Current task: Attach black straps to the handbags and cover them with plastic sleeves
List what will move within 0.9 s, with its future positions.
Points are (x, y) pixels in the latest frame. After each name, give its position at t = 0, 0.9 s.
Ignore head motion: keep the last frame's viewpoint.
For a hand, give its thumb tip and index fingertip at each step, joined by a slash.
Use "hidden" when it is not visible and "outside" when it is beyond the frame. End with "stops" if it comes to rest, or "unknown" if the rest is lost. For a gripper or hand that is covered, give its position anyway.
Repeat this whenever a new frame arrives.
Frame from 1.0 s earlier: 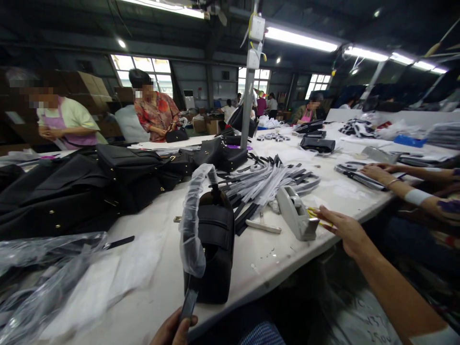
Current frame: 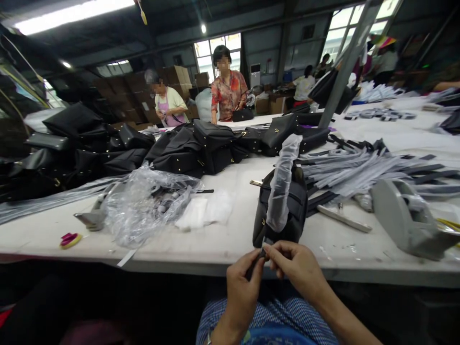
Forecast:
left hand: (265, 258)/(268, 251) (267, 258)/(270, 272)

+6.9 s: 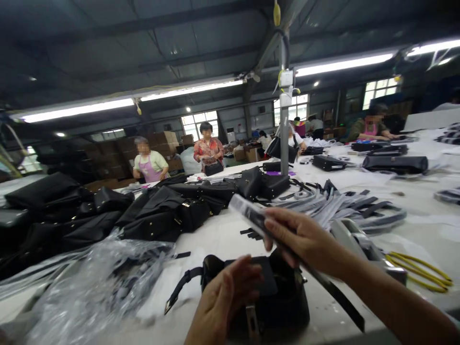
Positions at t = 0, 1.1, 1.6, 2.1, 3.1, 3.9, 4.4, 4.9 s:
black strap in smooth plastic sleeve: (277, 235) outside outside outside outside outside outside outside
left hand: (219, 266)/(245, 255) outside outside outside outside outside outside outside

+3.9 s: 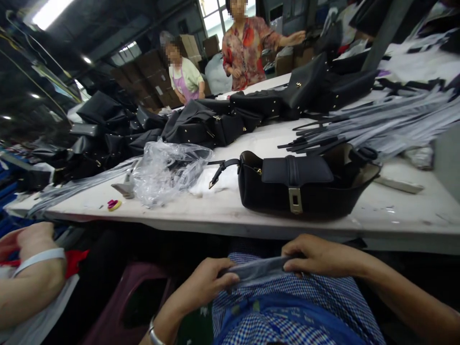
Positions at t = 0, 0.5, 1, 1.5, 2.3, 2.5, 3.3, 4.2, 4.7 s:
black strap in smooth plastic sleeve: (259, 269) (277, 261) (289, 262) (293, 268) (294, 274) (295, 274) (295, 275) (293, 275) (308, 268)
left hand: (243, 274)/(240, 284) (257, 265)/(246, 279) (286, 266)/(272, 284) (274, 275)/(269, 290) (253, 273)/(271, 269) (254, 272)/(271, 268) (259, 272)/(274, 270) (273, 273)/(270, 292) (298, 266)/(304, 290)
right hand: (284, 270)/(294, 277) (312, 265)/(309, 265) (319, 266)/(316, 269) (339, 258)/(327, 263) (336, 282)/(322, 267) (334, 283)/(322, 269) (326, 277)/(317, 268) (329, 264)/(329, 280) (349, 260)/(339, 255)

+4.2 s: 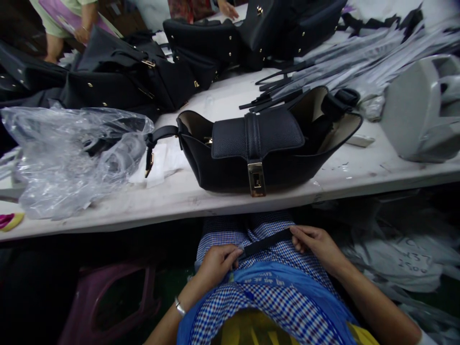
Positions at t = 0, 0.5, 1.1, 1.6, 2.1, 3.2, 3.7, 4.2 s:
black handbag with gold clasp: (260, 149) (260, 149) (260, 149) (277, 162) (267, 164) (272, 175) (211, 133) (269, 173)
black strap in smooth plastic sleeve: (260, 245) (272, 244) (344, 219) (229, 163) (227, 141) (219, 181) (209, 191) (201, 199)
left hand: (241, 249)/(240, 265) (263, 247)/(269, 264) (381, 204)/(321, 222) (367, 78)/(301, 114) (346, 96)/(306, 110) (340, 115)/(330, 103) (334, 148)/(344, 112) (345, 144)/(332, 124)
right hand: (291, 228)/(290, 240) (311, 230)/(301, 223) (386, 147)/(370, 118) (346, 110)/(332, 96) (327, 120)/(325, 98) (336, 122)/(320, 113) unknown

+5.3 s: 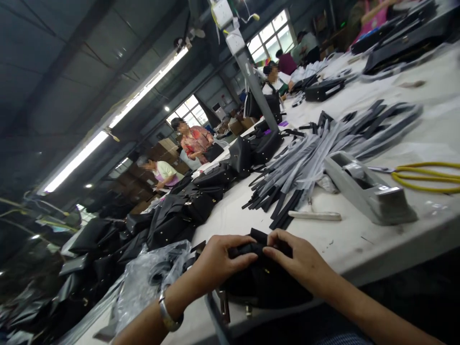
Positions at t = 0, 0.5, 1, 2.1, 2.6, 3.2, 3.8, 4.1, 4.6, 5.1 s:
black handbag with gold clasp: (259, 280) (259, 276) (260, 273) (260, 271) (257, 274) (257, 275) (256, 279) (247, 277) (241, 273) (240, 271)
black strap in smooth plastic sleeve: (214, 311) (252, 261) (258, 259) (257, 264) (257, 266) (274, 266) (273, 264) (263, 266) (257, 276) (259, 281)
white-handled metal tool: (315, 216) (315, 216) (315, 216) (315, 216) (315, 216) (300, 214) (315, 236) (291, 268) (291, 283) (298, 292)
left hand: (258, 258)/(261, 247) (261, 260)/(254, 260) (264, 258)/(255, 259) (263, 263)/(252, 260) (260, 266)/(254, 261) (257, 266)/(252, 262) (259, 266)/(254, 260) (260, 270)/(254, 262) (262, 279)/(257, 269) (262, 285)/(258, 273)
right hand: (265, 247)/(269, 251) (266, 259)/(263, 263) (267, 258)/(271, 265) (268, 263)/(274, 269) (267, 267)/(273, 273) (308, 215)/(305, 216) (296, 241)/(287, 248) (273, 276)/(277, 294) (272, 287)/(268, 294) (271, 295)/(270, 301)

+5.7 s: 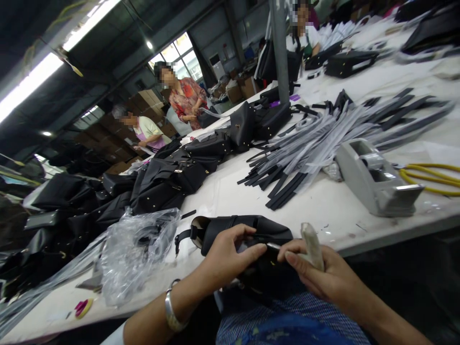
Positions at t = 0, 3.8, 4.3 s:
black handbag with gold clasp: (248, 249) (208, 280) (208, 280)
black strap in smooth plastic sleeve: (262, 240) (102, 228) hidden
white-handled metal tool: (312, 247) (222, 230) (222, 230)
left hand: (265, 248)/(261, 235) (81, 266)/(115, 259) (166, 250)/(168, 241)
right hand: (284, 248)/(278, 256) (44, 244)/(139, 230) unknown

